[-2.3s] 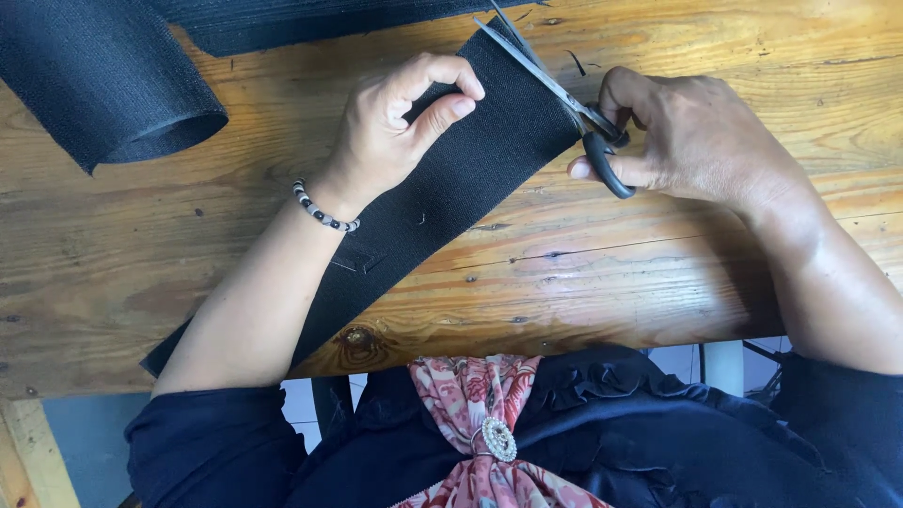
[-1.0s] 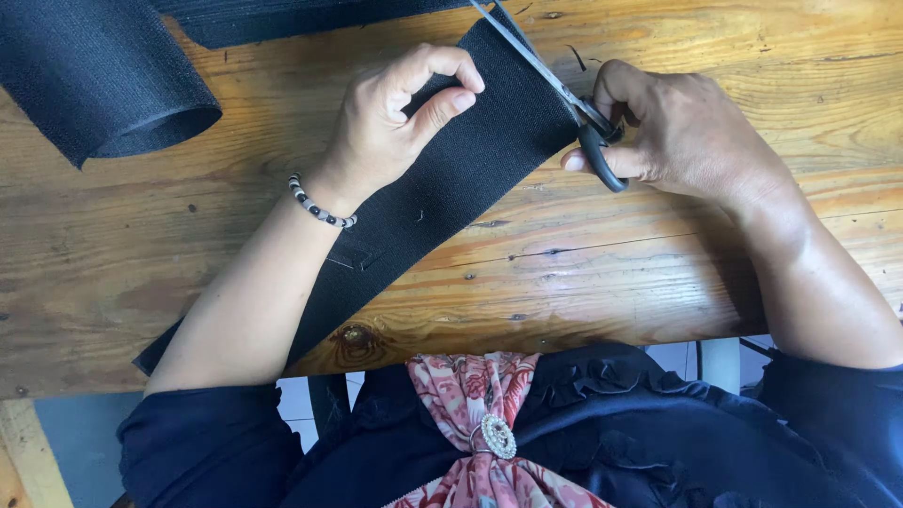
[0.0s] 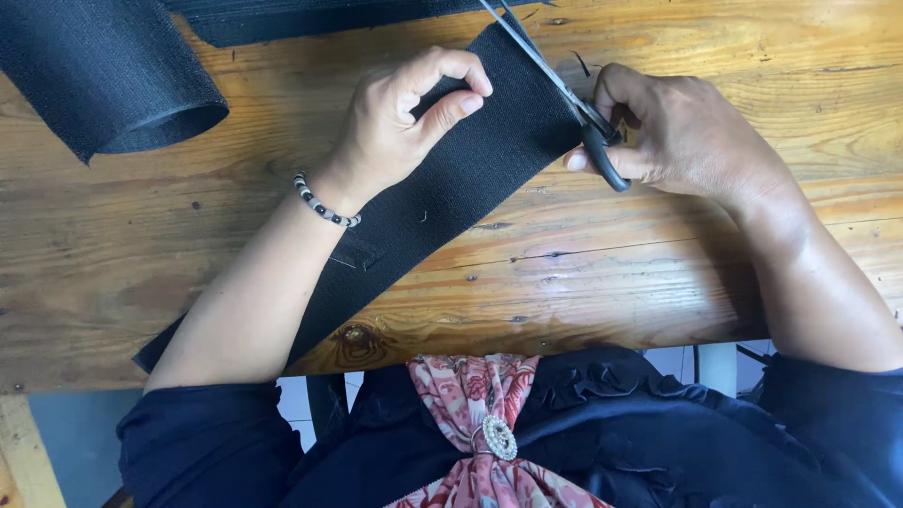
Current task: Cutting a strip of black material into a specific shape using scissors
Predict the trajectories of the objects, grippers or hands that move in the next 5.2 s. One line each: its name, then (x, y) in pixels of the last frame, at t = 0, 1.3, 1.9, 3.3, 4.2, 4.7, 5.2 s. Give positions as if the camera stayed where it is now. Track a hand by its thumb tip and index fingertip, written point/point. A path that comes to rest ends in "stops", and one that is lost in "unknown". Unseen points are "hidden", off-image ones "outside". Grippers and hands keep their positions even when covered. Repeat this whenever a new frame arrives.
right hand: (573, 169)/(615, 125) (569, 164)/(611, 122) (565, 160)/(606, 117) (560, 158)/(604, 116) (557, 157)/(604, 117) stops

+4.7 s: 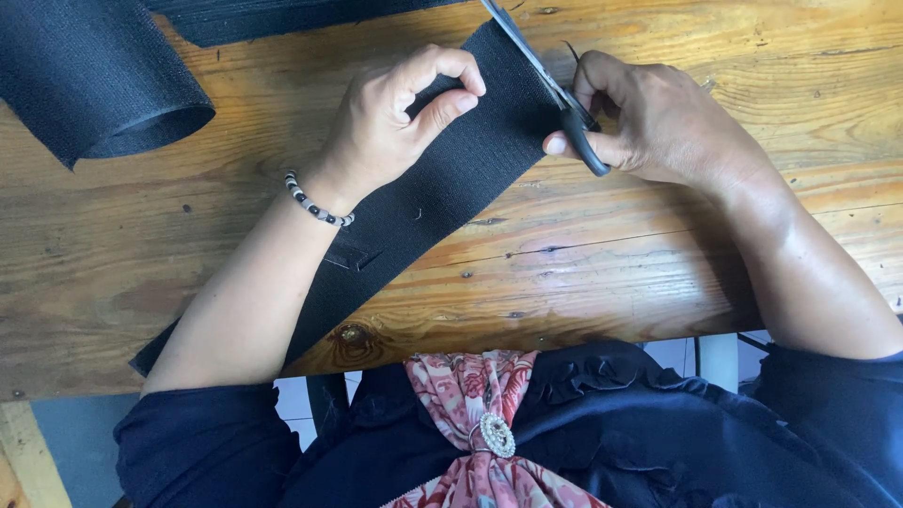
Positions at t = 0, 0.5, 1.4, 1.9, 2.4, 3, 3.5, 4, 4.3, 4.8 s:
black-handled scissors: (555, 87) (553, 85) (550, 86) (552, 87) (594, 61) (593, 68) (582, 60) (575, 62) (575, 65) (567, 67)
left hand: (473, 95)/(472, 90) (477, 96)/(476, 91) (477, 96)/(476, 91) (478, 97)/(477, 92) (477, 95)/(455, 10) (473, 101)/(465, 54) stops
right hand: (553, 150)/(591, 114) (547, 149)/(591, 109) (544, 143)/(586, 106) (542, 134)/(588, 114) (586, 118)/(607, 88) (603, 145)/(618, 84) (605, 128)/(614, 76) (605, 122)/(620, 107) (603, 121)/(623, 107) (588, 126)/(625, 108)

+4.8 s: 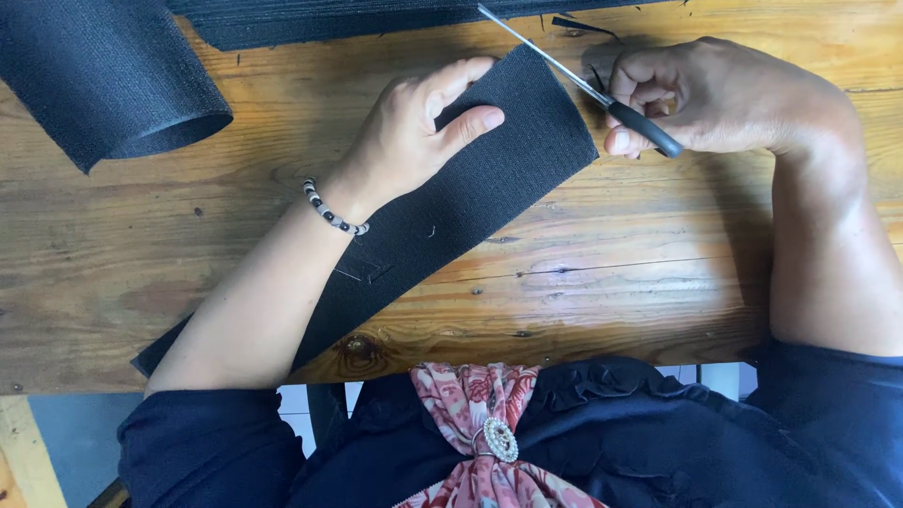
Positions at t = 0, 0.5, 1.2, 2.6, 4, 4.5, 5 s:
black-handled scissors: (590, 89) (585, 90) (583, 90) (584, 87) (584, 76) stops
right hand: (607, 150)/(646, 134) (596, 152)/(635, 135) (591, 148)/(620, 130) (588, 150)/(622, 119) (602, 143)/(641, 110) (599, 142)/(636, 101) (605, 142)/(646, 105)

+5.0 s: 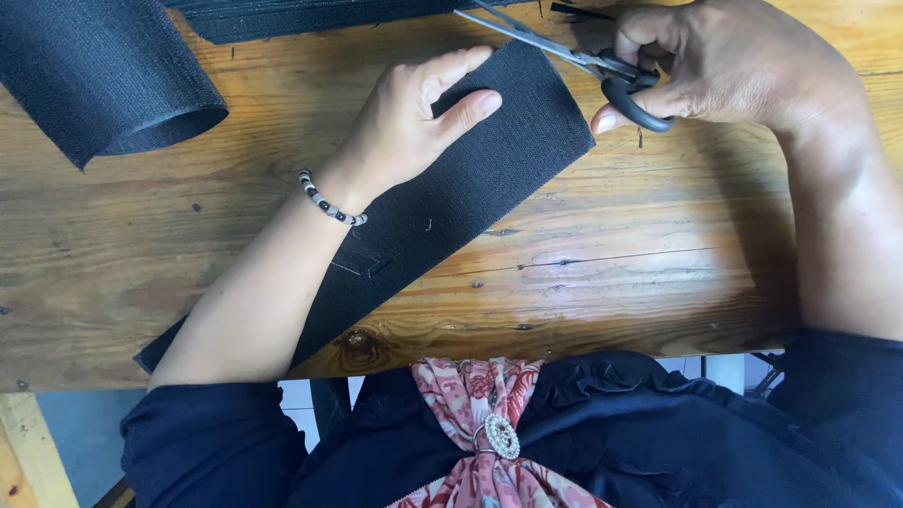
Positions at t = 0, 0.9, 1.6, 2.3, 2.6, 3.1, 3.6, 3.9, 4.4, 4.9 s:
black-handled scissors: (580, 59) (579, 50) (575, 41) (584, 52) (631, 32) (626, 59) (655, 35) (675, 39) (687, 38) (687, 38)
left hand: (495, 103)/(490, 55) (497, 104)/(494, 54) (493, 101)/(491, 52) (499, 97)/(495, 90) (498, 98)/(490, 59) (496, 102)/(500, 76) (492, 113)/(518, 92) (492, 111)/(518, 91) (503, 99)/(501, 56) (505, 95)/(504, 48)
right hand: (605, 132)/(647, 93) (609, 123)/(634, 60) (614, 112)/(666, 68) (618, 110)/(671, 81) (656, 112)/(704, 75) (640, 126)/(672, 78) (701, 82)/(738, 15) (719, 85)/(750, 16) (663, 38)/(670, 30) (551, 64)/(560, 28)

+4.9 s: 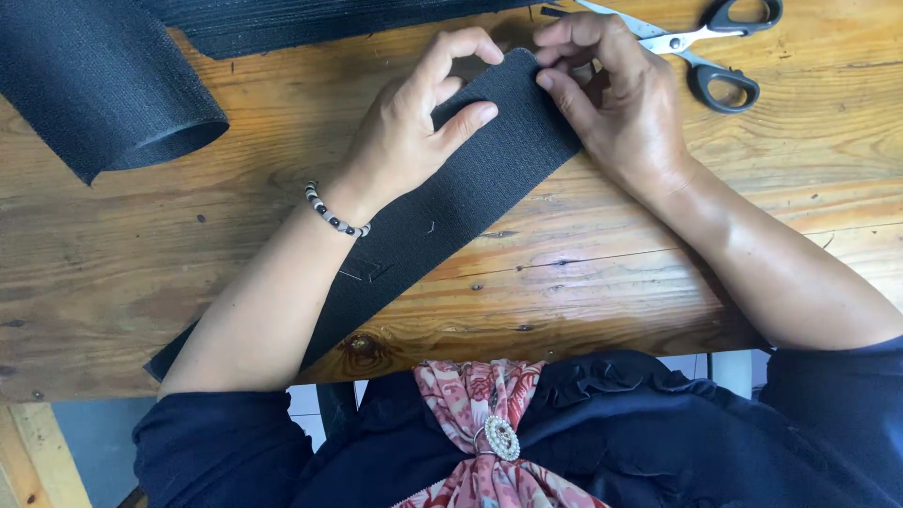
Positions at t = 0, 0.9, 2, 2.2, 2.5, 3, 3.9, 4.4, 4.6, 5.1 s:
long black fabric strip: (413, 234) (412, 235) (412, 235) (412, 235) (413, 235) (414, 234) (413, 238) (412, 235) (409, 234) (390, 229)
left hand: (497, 105)/(494, 60) (494, 107)/(497, 70) (487, 108)/(502, 76) (489, 108)/(501, 84) (491, 109)/(500, 88) (494, 106)/(500, 57) (492, 106)/(494, 62) (493, 94)/(474, 96) (481, 93)/(482, 68) (415, 68)/(411, 47)
right hand: (541, 73)/(548, 39) (539, 77)/(542, 61) (538, 74)/(540, 75) (539, 81)/(554, 59) (532, 81)/(520, 63) (533, 64)/(531, 72) (606, 94)/(583, 115) (571, 121)/(585, 153) (624, 83)/(636, 72) (711, 72)/(751, 5)

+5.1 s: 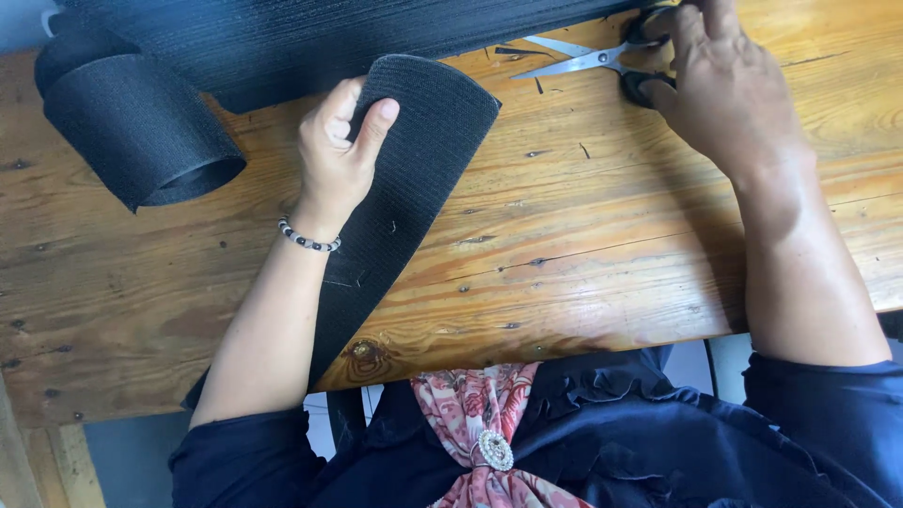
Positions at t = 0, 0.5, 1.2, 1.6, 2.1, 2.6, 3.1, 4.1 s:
black-handled scissors: (604, 58) (604, 62) (527, 115) (513, 131) (507, 134) stops
long black fabric strip: (378, 237) (368, 236) stops
left hand: (389, 102)/(387, 88) (374, 96)/(374, 79) (352, 90)/(352, 74) (353, 91)/(351, 72) (357, 91)/(355, 74) (363, 94)/(359, 79) stops
right hand: (648, 88)/(668, 31) (665, 75)/(665, 46) (519, 172)/(526, 152) (506, 180)/(525, 166) (503, 186)/(528, 170) (500, 182)/(527, 169) stops

